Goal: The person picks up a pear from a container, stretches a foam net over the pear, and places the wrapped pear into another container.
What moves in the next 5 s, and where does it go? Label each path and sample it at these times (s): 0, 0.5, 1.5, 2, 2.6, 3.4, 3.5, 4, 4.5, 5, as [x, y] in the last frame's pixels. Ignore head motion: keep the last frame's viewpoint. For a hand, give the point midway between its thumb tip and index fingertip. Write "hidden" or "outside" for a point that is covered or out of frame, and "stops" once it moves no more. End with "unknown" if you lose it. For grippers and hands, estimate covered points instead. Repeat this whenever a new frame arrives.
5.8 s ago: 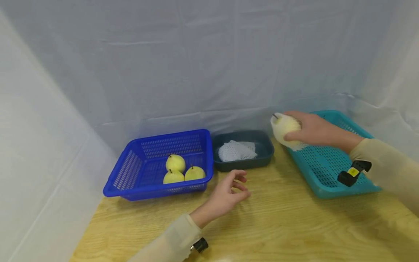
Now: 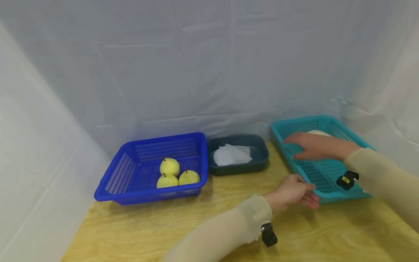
left hand: [305, 184] [301, 194] [250, 199] [215, 200] [162, 185] [101, 179] [100, 180] [104, 187] stops
right hand: [279, 150] [259, 167] [244, 178] [238, 183] [235, 187] [233, 190] [233, 190] [227, 189] [204, 172] [179, 153]

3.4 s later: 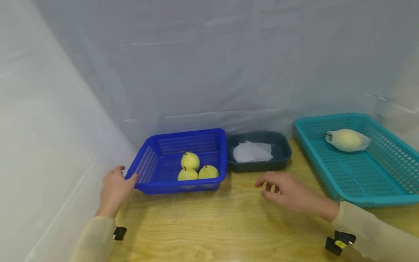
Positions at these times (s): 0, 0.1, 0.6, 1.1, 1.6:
left hand: [128, 169] [127, 170] [131, 176] stops
right hand: [251, 188] [250, 188] [245, 187] [222, 168] [198, 149]

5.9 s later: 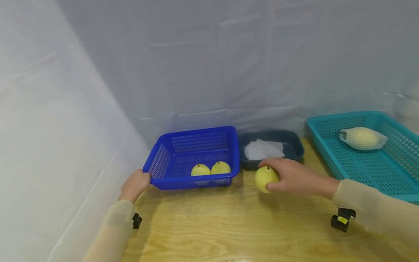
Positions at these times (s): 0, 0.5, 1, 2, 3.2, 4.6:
yellow pear: [267, 179] [269, 186] [272, 188] stops
right hand: [255, 175] [258, 181] [260, 181] [262, 183] [268, 184] [273, 174]

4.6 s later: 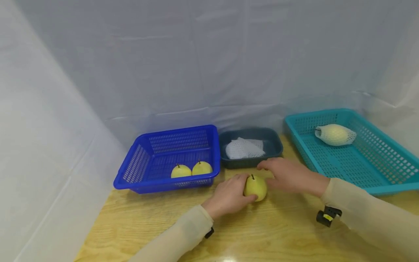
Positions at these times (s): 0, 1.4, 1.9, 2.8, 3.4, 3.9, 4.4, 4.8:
white foam net: [242, 148] [237, 149] [240, 142] [240, 123] [249, 135] [250, 145] [249, 148] [251, 153]
left hand: [246, 184] [247, 186] [247, 186] [244, 182] [239, 163] [232, 155] [230, 158] [236, 159]
right hand: [254, 172] [233, 153] [233, 137] [244, 121] [256, 134] [256, 147] [260, 148] [252, 151]

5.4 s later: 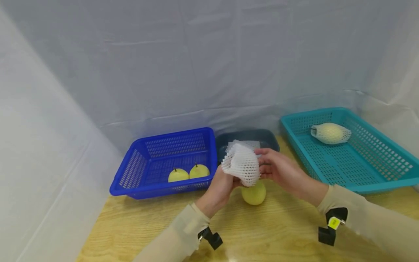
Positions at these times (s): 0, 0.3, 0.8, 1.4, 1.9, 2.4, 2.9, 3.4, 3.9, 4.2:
white foam net: [242, 163] [241, 167] [246, 168] [250, 170] [251, 176] [251, 181] [252, 184] [252, 186] [254, 189] [255, 190]
left hand: [237, 160] [235, 162] [233, 163] [232, 171] [234, 177] [236, 183] [235, 184] [235, 189] [235, 194] [236, 196]
right hand: [250, 154] [249, 157] [252, 157] [253, 163] [255, 168] [255, 173] [256, 178] [257, 180] [260, 184] [260, 185]

